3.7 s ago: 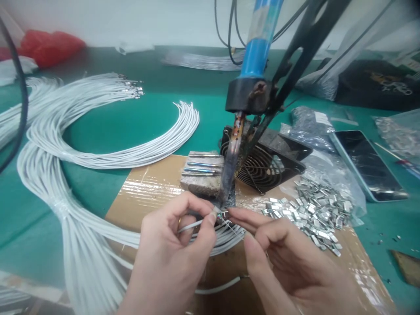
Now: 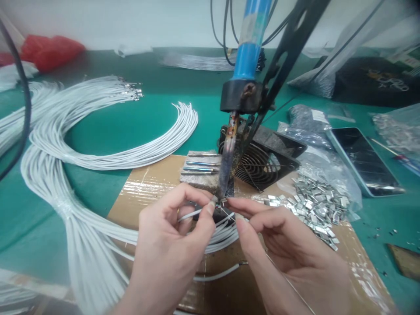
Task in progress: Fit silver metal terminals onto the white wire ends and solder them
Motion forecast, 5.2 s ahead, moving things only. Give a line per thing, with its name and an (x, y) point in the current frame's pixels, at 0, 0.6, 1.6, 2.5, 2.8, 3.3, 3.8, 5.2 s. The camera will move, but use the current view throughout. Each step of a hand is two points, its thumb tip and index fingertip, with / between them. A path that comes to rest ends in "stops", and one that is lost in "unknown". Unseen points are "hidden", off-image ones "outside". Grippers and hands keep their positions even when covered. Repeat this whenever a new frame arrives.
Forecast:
thin solder wire: (285, 277) (285, 277) (284, 278) (281, 276) (280, 274) (278, 273) (272, 270) hidden
right hand: (237, 217)/(242, 243) (238, 217)/(240, 240) (237, 217)/(240, 240) (236, 217)/(239, 240) (236, 217)/(237, 239) (234, 217)/(236, 237) (232, 216)/(233, 232) (368, 249)/(313, 244)

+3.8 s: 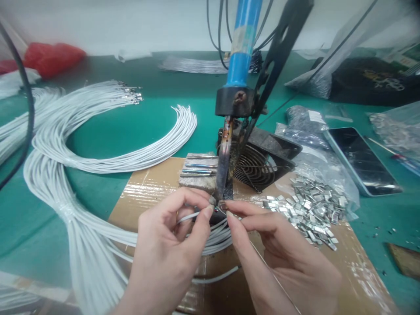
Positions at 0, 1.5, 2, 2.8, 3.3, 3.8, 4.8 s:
white wire (first): (188, 216) hidden (230, 254) stops
white wire (second): hidden hidden (168, 253) (210, 257) (214, 265) (206, 272) (207, 257)
silver metal terminal (first): (222, 206) hidden (249, 245) stops
silver metal terminal (second): hidden (292, 244) (299, 249) (267, 251) (233, 259) (246, 265) (227, 253)
thin solder wire: (269, 270) hidden hidden outside (298, 311) (297, 300) (285, 304)
right hand: (230, 217)/(231, 233) (366, 248)/(312, 244) (353, 248)/(310, 246) (269, 252)/(267, 246) (234, 253)/(225, 255) (249, 244)/(244, 264) (227, 251)/(220, 247)

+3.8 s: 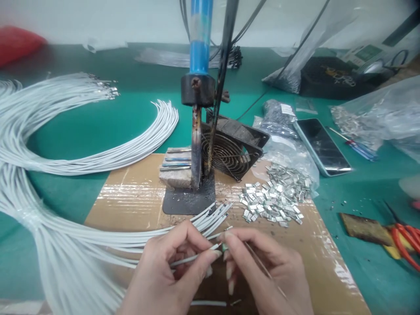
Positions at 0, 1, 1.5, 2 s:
white wire (second): (187, 259) (186, 244) (188, 246) (184, 257)
silver metal terminal (second): (224, 248) (207, 239) (208, 241) (216, 258)
thin solder wire: (264, 268) (252, 273) (258, 273) (263, 273)
left hand: (219, 247)/(208, 268) (206, 230)/(194, 260) (215, 238)/(196, 260) (221, 250)/(201, 271)
right hand: (224, 227)/(222, 247) (205, 236)/(198, 233) unknown

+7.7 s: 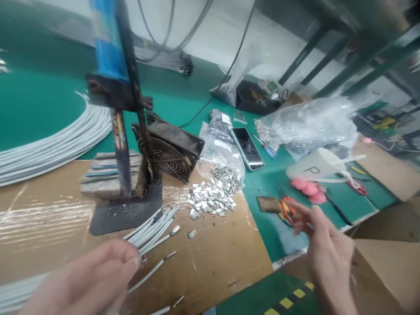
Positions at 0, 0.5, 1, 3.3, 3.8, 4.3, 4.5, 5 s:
white wire (second): hidden outside outside outside outside outside outside (99, 314)
red-handled cutting pliers: (287, 210) (260, 232) (222, 262) (209, 269) (208, 272) (209, 273) (208, 273) (205, 272)

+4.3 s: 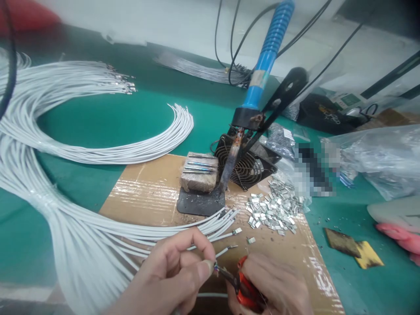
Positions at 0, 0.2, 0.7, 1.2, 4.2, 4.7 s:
white wire (second): (206, 268) (206, 269) (210, 266) (202, 255) hidden hidden
red-handled cutting pliers: (242, 286) (242, 286) (239, 283) (307, 274) (385, 268) (385, 268)
left hand: (227, 251)/(209, 268) (229, 257)/(209, 270) (240, 257)/(211, 265) (226, 245)/(203, 261) unknown
right hand: (240, 274)/(256, 303) (239, 274)/(255, 303) (237, 264)/(242, 297) (274, 245)/(283, 284) unknown

